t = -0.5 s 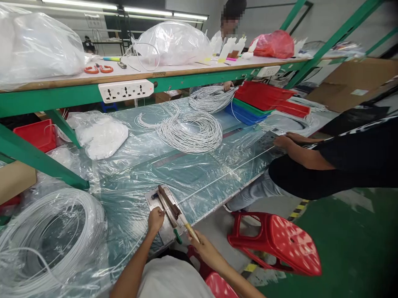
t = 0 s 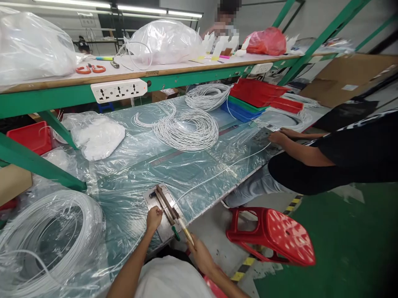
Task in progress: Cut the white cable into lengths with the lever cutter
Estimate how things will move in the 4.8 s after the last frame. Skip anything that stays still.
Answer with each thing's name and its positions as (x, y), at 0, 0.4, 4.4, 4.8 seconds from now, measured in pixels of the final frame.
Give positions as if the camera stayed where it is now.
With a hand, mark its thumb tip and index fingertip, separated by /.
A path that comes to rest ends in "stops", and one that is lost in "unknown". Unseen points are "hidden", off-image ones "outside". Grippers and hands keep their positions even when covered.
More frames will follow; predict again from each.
cutter lever with wooden handle: (178, 218) (175, 206) (150, 168) (150, 168)
white cable: (162, 212) (155, 212) (91, 267) (118, 244)
right hand: (183, 238)/(183, 244) (185, 223)/(182, 218) (74, 279)/outside unknown

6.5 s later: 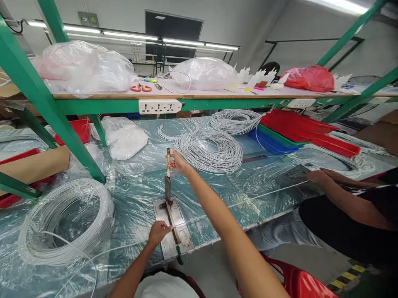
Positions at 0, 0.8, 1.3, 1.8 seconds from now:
cutter lever with wooden handle: (168, 176) (187, 226) (187, 232) (186, 238)
white cable: (170, 228) (170, 225) (169, 224) (166, 219)
left hand: (171, 226)/(167, 232) (169, 224)/(168, 227) (169, 224)/(169, 228) (168, 216)/(166, 224)
right hand: (174, 148)/(165, 158) (195, 253)/(192, 244) (192, 254)/(192, 261) (190, 263)/(190, 253)

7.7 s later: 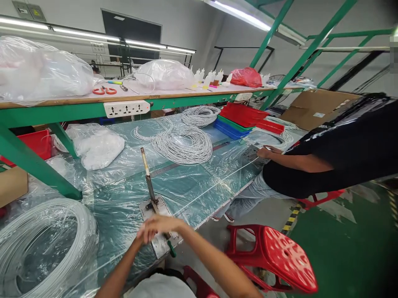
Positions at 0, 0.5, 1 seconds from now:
cutter lever with wooden handle: (148, 176) (148, 176) (157, 186)
white cable: (152, 230) (159, 224) (159, 224)

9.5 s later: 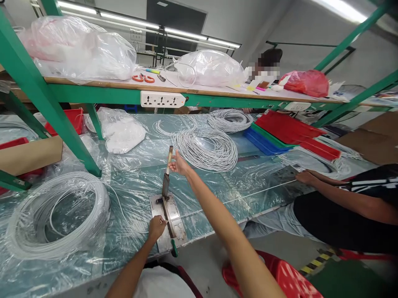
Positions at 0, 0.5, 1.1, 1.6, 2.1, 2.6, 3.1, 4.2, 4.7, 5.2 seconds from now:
cutter lever with wooden handle: (167, 175) (182, 219) (182, 228) (182, 229) (183, 223) (168, 174) (164, 172) stops
white cable: (165, 221) (165, 221) (165, 221) (164, 221) (161, 218) (152, 221) (135, 202) (99, 241) (201, 224) (203, 225)
left hand: (165, 220)/(164, 225) (165, 220)/(164, 224) (165, 220)/(164, 224) (165, 220)/(164, 225) (165, 218)/(162, 222) (154, 223)/(159, 221) (139, 205)/(142, 201) (99, 241)/(94, 251) (205, 216)/(204, 202) (125, 251)/(127, 238)
right hand: (177, 150)/(167, 159) (192, 239)/(190, 231) (188, 249)/(186, 256) (187, 251)/(186, 256) (191, 249)/(188, 238) (175, 152)/(167, 158) (153, 213)/(149, 195) unknown

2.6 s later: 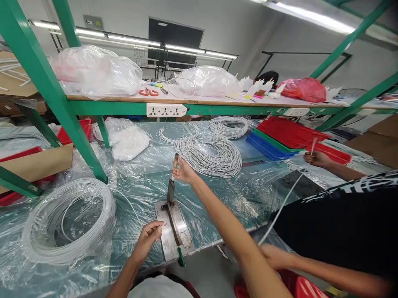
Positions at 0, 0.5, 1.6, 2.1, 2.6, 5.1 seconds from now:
white cable: (159, 225) (143, 204) (109, 243) (206, 225) (209, 230) (171, 224)
left hand: (161, 227)/(165, 226) (147, 206)/(150, 204) (110, 243)/(105, 253) (209, 216)/(209, 205) (133, 256)/(134, 243) (173, 223)/(166, 228)
right hand: (179, 158)/(172, 164) (160, 218)/(155, 200) unknown

